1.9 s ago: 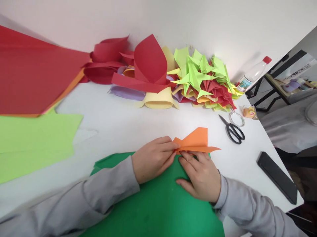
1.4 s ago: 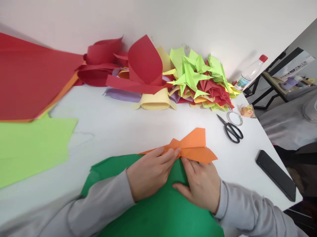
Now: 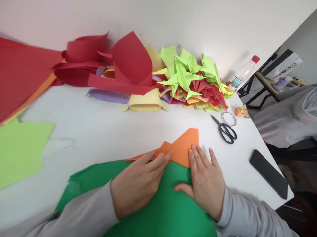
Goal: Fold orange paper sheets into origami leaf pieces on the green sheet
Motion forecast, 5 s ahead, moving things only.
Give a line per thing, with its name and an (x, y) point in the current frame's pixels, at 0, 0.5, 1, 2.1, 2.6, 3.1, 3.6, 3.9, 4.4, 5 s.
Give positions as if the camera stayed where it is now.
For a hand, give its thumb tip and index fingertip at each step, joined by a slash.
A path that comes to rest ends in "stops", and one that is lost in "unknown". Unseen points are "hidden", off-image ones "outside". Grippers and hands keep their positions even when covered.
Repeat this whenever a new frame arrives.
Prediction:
folded orange paper: (179, 151) (179, 150) (177, 148) (178, 151) (178, 151) (186, 152) (191, 146) (197, 153) (192, 158) (188, 161)
left hand: (159, 176)/(167, 167) (159, 177)/(165, 169) (164, 175)/(166, 169) (162, 170)/(164, 163) (169, 154)/(157, 150) (179, 164)/(167, 155) (185, 168)/(180, 170) (193, 174)/(184, 178) (195, 182)/(187, 184) (193, 181)/(188, 174)
right hand: (172, 185)/(189, 151) (187, 165)/(201, 151) (165, 191)/(173, 158) (186, 176)/(188, 166) (187, 172)/(187, 167) (197, 159)/(201, 144) (223, 147)/(210, 151) (186, 177)/(183, 156) (189, 171)/(189, 148) (194, 166)/(189, 148)

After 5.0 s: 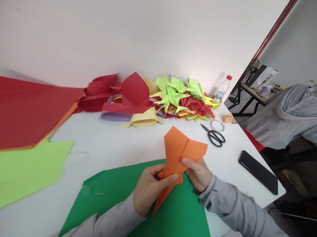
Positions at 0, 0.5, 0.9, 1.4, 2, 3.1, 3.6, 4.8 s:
folded orange paper: (177, 160) (177, 160) (174, 160) (172, 159) (173, 157) (166, 161) stops
left hand: (182, 175)/(179, 173) (180, 175)/(179, 173) (178, 174)/(176, 173) (176, 171)/(174, 169) (157, 156)/(159, 161) (154, 169)/(159, 171) (159, 162)/(160, 168) (158, 161)/(159, 166)
right hand: (180, 162)/(178, 150) (179, 160)/(179, 149) (198, 142)/(185, 149) (193, 146)/(190, 159) (215, 138)/(203, 141) (168, 172)/(165, 168) (169, 164)/(168, 166) (165, 162)/(163, 161)

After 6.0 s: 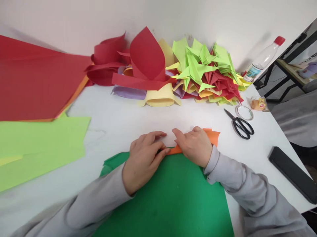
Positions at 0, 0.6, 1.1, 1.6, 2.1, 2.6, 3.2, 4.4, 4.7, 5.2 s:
left hand: (167, 147)/(165, 154) (161, 146)/(155, 155) (162, 159)/(164, 151) (180, 176)/(176, 152) (179, 178)/(172, 157) (181, 177)/(173, 157) (181, 177)/(173, 157) (179, 177)/(173, 157) (177, 177)/(173, 152) (176, 173)/(174, 152)
right hand: (176, 139)/(175, 132) (180, 139)/(176, 128) (182, 139)/(177, 128) (179, 139)/(177, 128) (180, 139)/(178, 129) (181, 139)/(178, 130) (185, 139)/(178, 130) (183, 139)/(178, 130) (182, 140)/(177, 130) (187, 137)/(183, 125)

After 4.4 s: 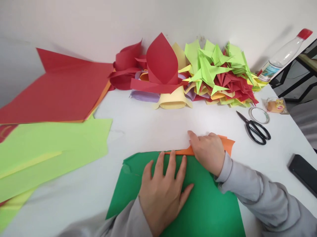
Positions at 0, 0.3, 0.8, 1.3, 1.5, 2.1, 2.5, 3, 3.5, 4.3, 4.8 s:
folded orange paper: (190, 151) (190, 150) (191, 149) (190, 150) (190, 150) (189, 150) (190, 152) (190, 155) (189, 159) (186, 158) (188, 155)
left hand: (191, 179)/(184, 159) (189, 179)/(185, 154) (188, 176)/(186, 154) (189, 177)/(186, 155) (190, 177)/(187, 155) (182, 157)/(186, 152) (184, 154)/(186, 154) (178, 159)/(182, 159) (176, 162)/(180, 162) (175, 163)/(174, 164) (171, 164)/(171, 154)
right hand: (194, 141)/(189, 132) (194, 142)/(188, 132) (198, 140)/(194, 128) (192, 137)/(196, 128) (191, 139)/(195, 129) (192, 153)/(190, 152) (192, 153)/(192, 152) (195, 153)/(194, 154) (193, 158)/(193, 160) (195, 156)/(192, 157) (195, 153)/(194, 154)

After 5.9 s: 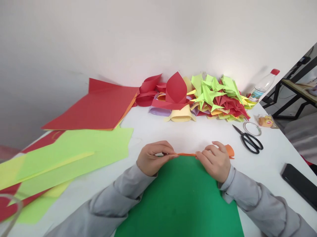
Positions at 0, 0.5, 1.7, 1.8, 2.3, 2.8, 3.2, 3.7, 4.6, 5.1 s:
folded orange paper: (192, 155) (193, 155) (191, 158) (191, 157) (191, 157) (191, 157) (192, 156) (192, 155) (190, 163) (188, 163)
left hand: (178, 155)/(176, 158) (180, 158)/(178, 153) (183, 159)/(178, 163) (182, 159)/(178, 163) (182, 159)/(178, 163) (182, 160)/(175, 165) (180, 159)/(176, 162) (180, 158)/(175, 158) (186, 162)/(188, 165) (186, 162)/(188, 168)
right hand: (198, 154)/(197, 155) (199, 154)/(197, 155) (198, 157)/(195, 158) (198, 157)/(195, 157) (198, 156)/(195, 157) (198, 156)/(195, 157) (200, 154)/(196, 156) (199, 154)/(197, 155) (195, 162)/(193, 162) (191, 163)/(191, 164)

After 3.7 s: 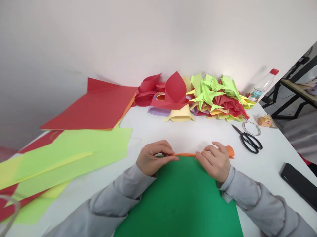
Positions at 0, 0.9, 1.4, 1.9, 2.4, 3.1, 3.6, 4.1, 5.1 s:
folded orange paper: (192, 155) (189, 162) (187, 163) (189, 165) (190, 161) (189, 164) (192, 157) (191, 161) (189, 161)
left hand: (179, 158)/(174, 158) (185, 162)/(187, 165) (185, 162)/(187, 168) (187, 165)/(186, 170) (184, 164)/(178, 168) (183, 162)/(188, 167) (182, 159)/(184, 160) (184, 161)/(189, 164) (185, 162)/(186, 165)
right hand: (198, 154)/(197, 155) (194, 161)/(193, 162) (191, 162)/(190, 164) (191, 164)/(193, 170) (193, 160)/(194, 165) (191, 163)/(192, 168) (194, 159)/(195, 156) (194, 162)/(195, 167) (189, 163)/(190, 162)

